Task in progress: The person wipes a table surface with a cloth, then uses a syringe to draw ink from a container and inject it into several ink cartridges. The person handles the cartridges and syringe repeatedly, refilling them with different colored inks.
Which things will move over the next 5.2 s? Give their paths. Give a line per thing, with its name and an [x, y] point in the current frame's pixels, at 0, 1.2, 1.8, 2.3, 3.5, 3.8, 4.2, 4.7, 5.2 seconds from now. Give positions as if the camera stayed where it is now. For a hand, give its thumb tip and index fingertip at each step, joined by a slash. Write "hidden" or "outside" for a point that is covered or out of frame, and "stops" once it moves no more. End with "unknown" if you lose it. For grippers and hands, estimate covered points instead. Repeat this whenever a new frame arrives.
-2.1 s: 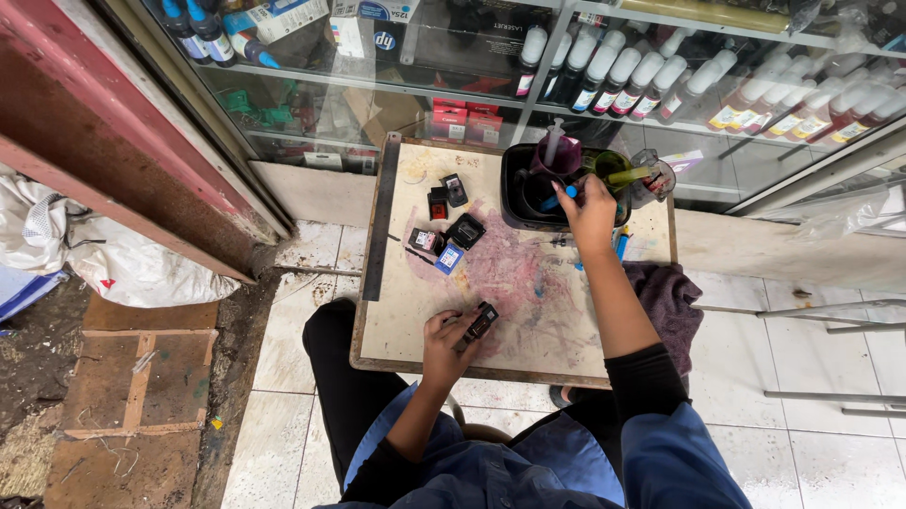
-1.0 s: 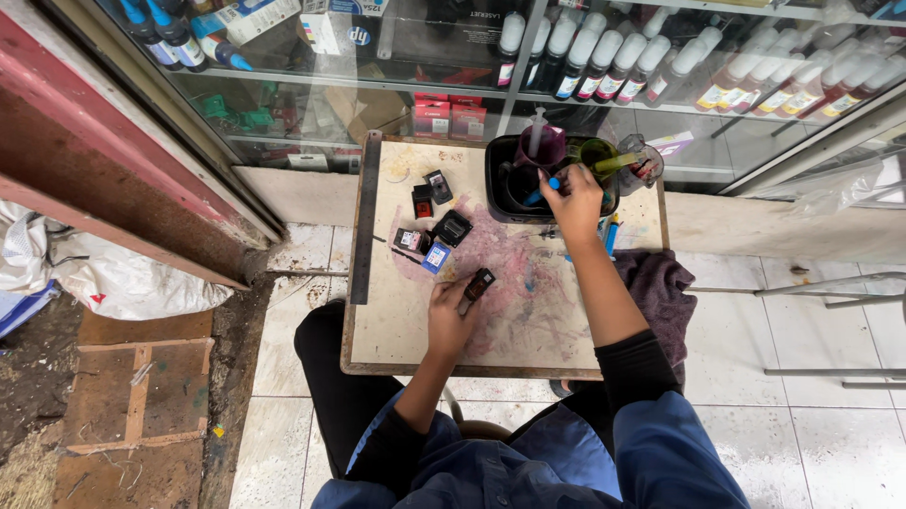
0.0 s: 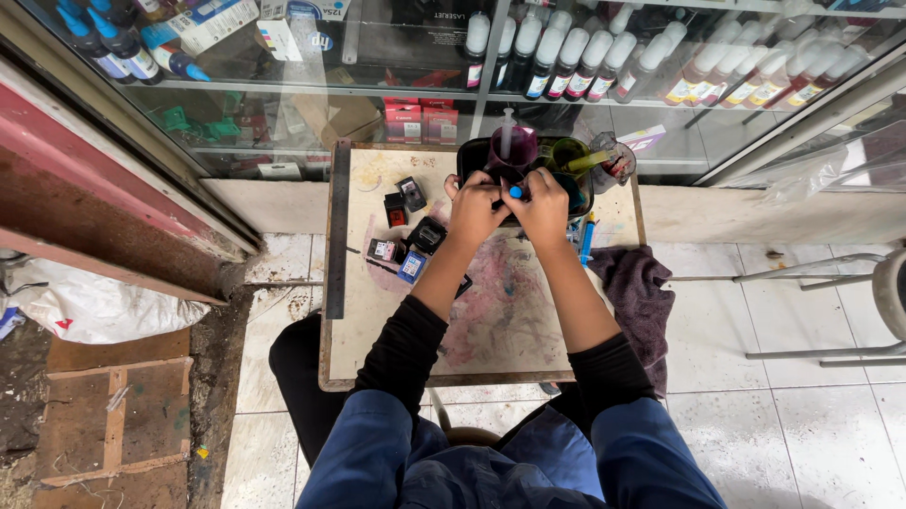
black ink cartridge: [463, 286] [463, 286] [463, 286] [463, 286] [463, 286] [463, 286] [454, 291] [445, 281] [411, 293]
blue syringe with needle: [510, 195] [505, 186] [505, 184] [530, 177] [520, 220] [524, 208] [533, 220] [540, 244] [576, 273]
left hand: [505, 198]/[501, 211] [501, 187]/[503, 185] [509, 191]/[503, 189] [495, 206]/[474, 172] [450, 323]/[443, 305] [448, 324]/[441, 303] [457, 314]/[440, 288] [430, 283]/[434, 286] [400, 309]/[404, 301]
right hand: [503, 181]/[525, 193] [508, 182]/[509, 173] [510, 181]/[517, 172] [548, 156]/[554, 160] [514, 224]/[521, 207] [526, 215]/[526, 200] [525, 229]/[533, 212] [545, 257]/[550, 238] [607, 285]/[591, 292]

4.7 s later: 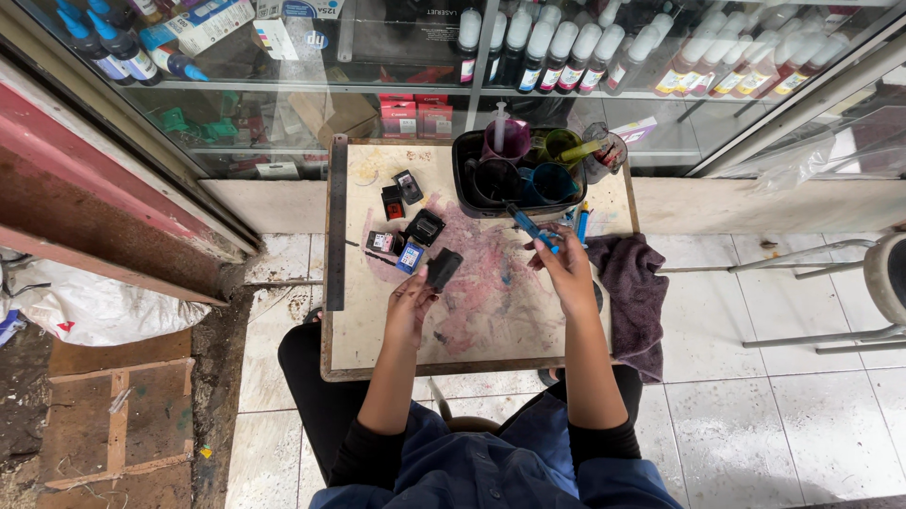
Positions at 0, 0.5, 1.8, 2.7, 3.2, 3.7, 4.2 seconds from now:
black ink cartridge: [442, 269] [409, 281] [430, 309] [441, 323] [441, 321] [458, 328] [463, 330]
blue syringe with needle: [534, 230] [570, 258] [635, 357] [548, 336] [540, 342] [543, 355] [539, 356]
left hand: [428, 272]/[431, 275] [399, 298]/[403, 291] [422, 330]/[421, 311] [419, 326]/[441, 319] [421, 322]/[443, 320] [442, 327]/[452, 318] [449, 328]/[462, 320]
right hand: [539, 242]/[544, 225] [600, 269]/[585, 276] [630, 375]/[628, 355] [585, 339]/[566, 344] [589, 332]/[557, 350] [610, 362]/[561, 366] [603, 359]/[556, 368]

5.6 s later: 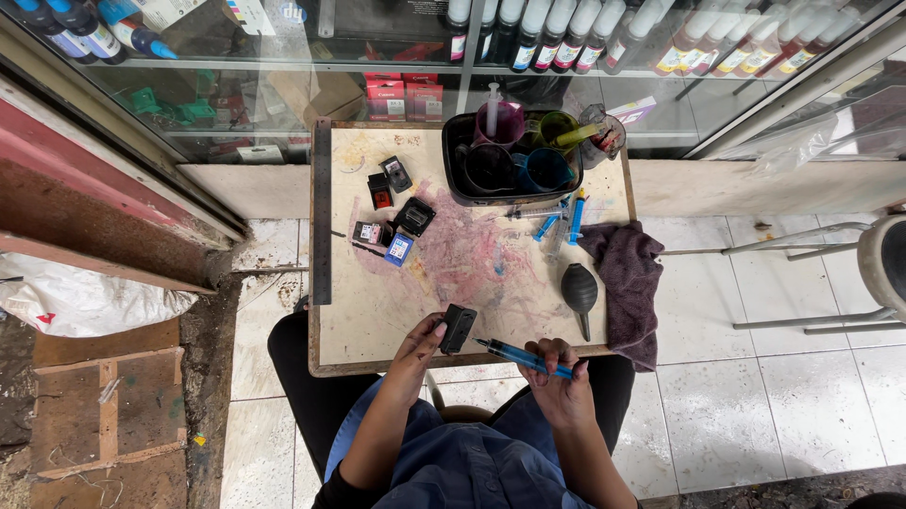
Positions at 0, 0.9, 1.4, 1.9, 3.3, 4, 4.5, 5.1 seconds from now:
black ink cartridge: [456, 328] [457, 329] [458, 330] [459, 331] [446, 293] stops
blue syringe with needle: [528, 359] [529, 359] [532, 360] [535, 357] [511, 166] [501, 136] [497, 149] [495, 152]
left hand: [443, 327]/[457, 317] [444, 327]/[456, 318] [445, 328]/[457, 319] [447, 328]/[458, 321] [477, 225]/[466, 203] [504, 159]/[496, 142] [502, 151]/[496, 146] [503, 155]/[496, 150]
right hand: [585, 365]/[552, 375] [586, 365]/[554, 376] [588, 362]/[561, 376] [595, 351]/[565, 370] [508, 157]/[517, 150] [498, 133]/[507, 130] [496, 128]/[506, 135] [491, 128]/[508, 133]

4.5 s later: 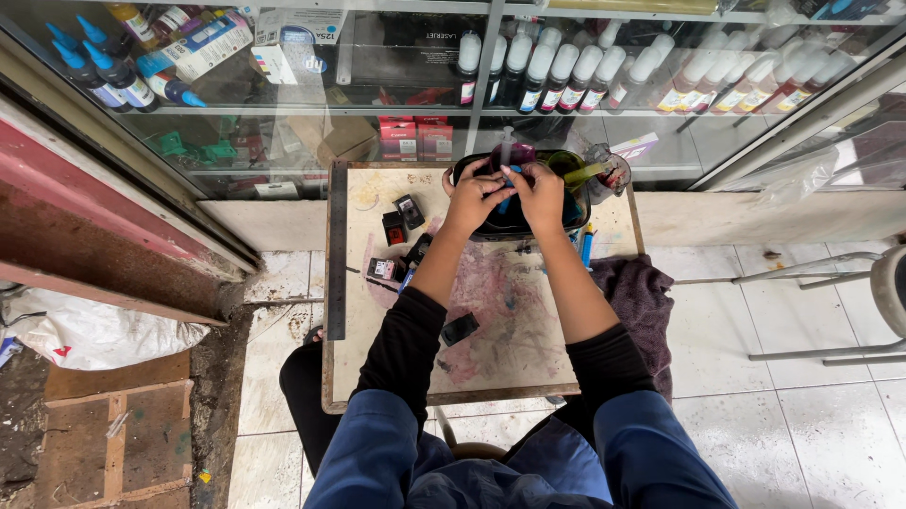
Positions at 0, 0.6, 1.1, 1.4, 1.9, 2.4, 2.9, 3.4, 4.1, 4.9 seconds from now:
black ink cartridge: [459, 329] [459, 329] [459, 329] [459, 329] [459, 329] [459, 329] [457, 331] [435, 341] [415, 352] [423, 350]
blue syringe with needle: [508, 188] [506, 191] [505, 192] [507, 192] [507, 185] [526, 184] [539, 193] [534, 228] [548, 275] [546, 274]
left hand: [512, 190]/[506, 184] [514, 194]/[507, 189] [513, 195]/[507, 185] [513, 194]/[507, 185] [513, 195]/[508, 184] [488, 207]/[472, 174] [453, 348]/[444, 323] [428, 351]/[419, 337] [406, 365]/[399, 348] [424, 375]/[408, 353]
right hand: [507, 169]/[517, 175] [502, 168]/[518, 173] [503, 165]/[520, 171] [503, 163]/[522, 177] [505, 157]/[524, 175] [546, 149]/[547, 168] [569, 165]/[563, 176] [537, 231]/[543, 221] [547, 283]/[550, 263] [553, 288]/[553, 271]

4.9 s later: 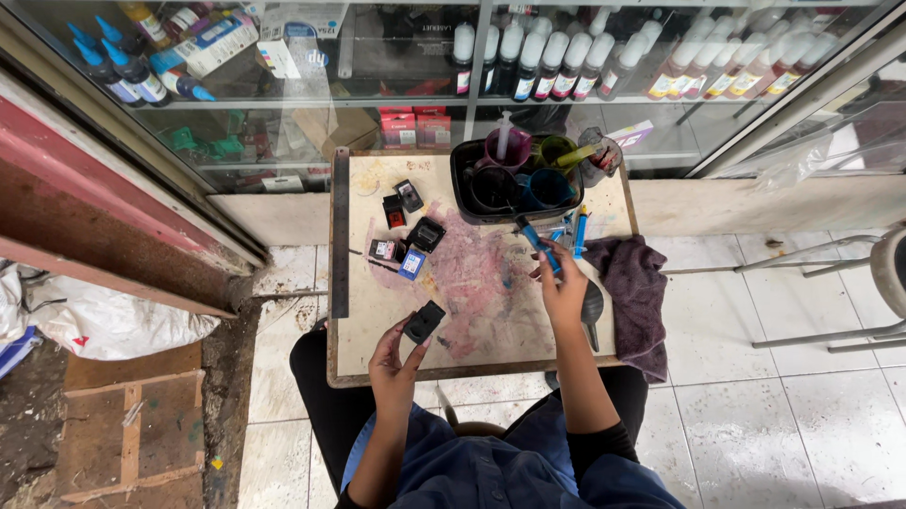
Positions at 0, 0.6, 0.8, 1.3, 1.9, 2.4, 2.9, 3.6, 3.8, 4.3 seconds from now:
black ink cartridge: [423, 322] [436, 325] [440, 327] [451, 330] [439, 324] [438, 326] [425, 322] [428, 324] [431, 324] [440, 327]
blue syringe with needle: [539, 246] [537, 332] [544, 339] [543, 352] [687, 336] [634, 325] [673, 345] [710, 337] [634, 335] [650, 355]
left hand: [425, 346]/[409, 325] [430, 347]/[421, 326] [434, 349]/[427, 326] [445, 351]/[439, 329] [435, 344]/[425, 323] [434, 345]/[423, 324] [422, 344]/[409, 322] [425, 344]/[412, 322] [427, 346]/[414, 324] [435, 347]/[424, 326]
right hand: [546, 258]/[547, 244] [577, 340]/[559, 339] [600, 335]/[560, 346] [603, 335]/[557, 355] [741, 351]/[696, 346] [630, 335]/[628, 324] [694, 354]/[670, 355] [718, 355]/[708, 351] [613, 351]/[630, 337] [699, 391]/[658, 358]

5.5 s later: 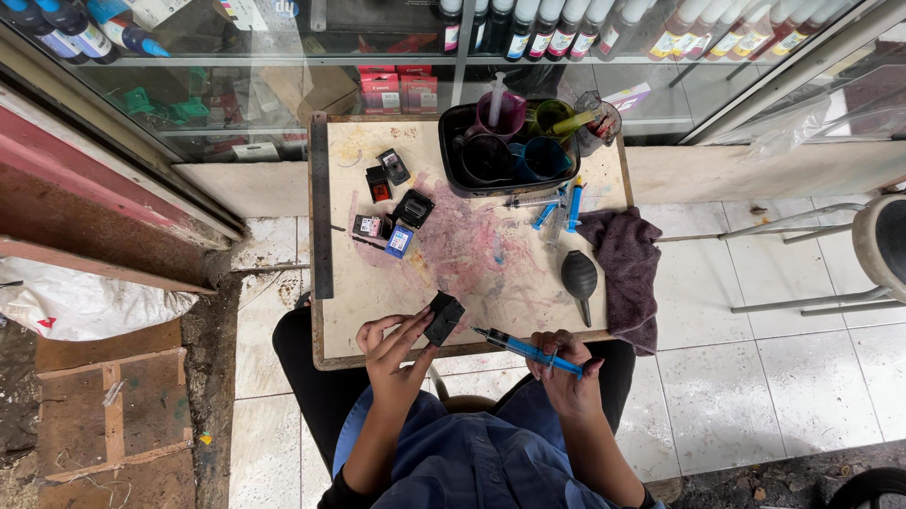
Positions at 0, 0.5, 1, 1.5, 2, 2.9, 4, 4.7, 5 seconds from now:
blue syringe with needle: [534, 352] [529, 354] [526, 354] [524, 352] [518, 345] stops
right hand: [604, 363]/[547, 354] [596, 370]/[537, 360] [590, 367]/[534, 359] [589, 355]/[535, 348] [581, 339]/[529, 339] [578, 335]/[536, 330] stops

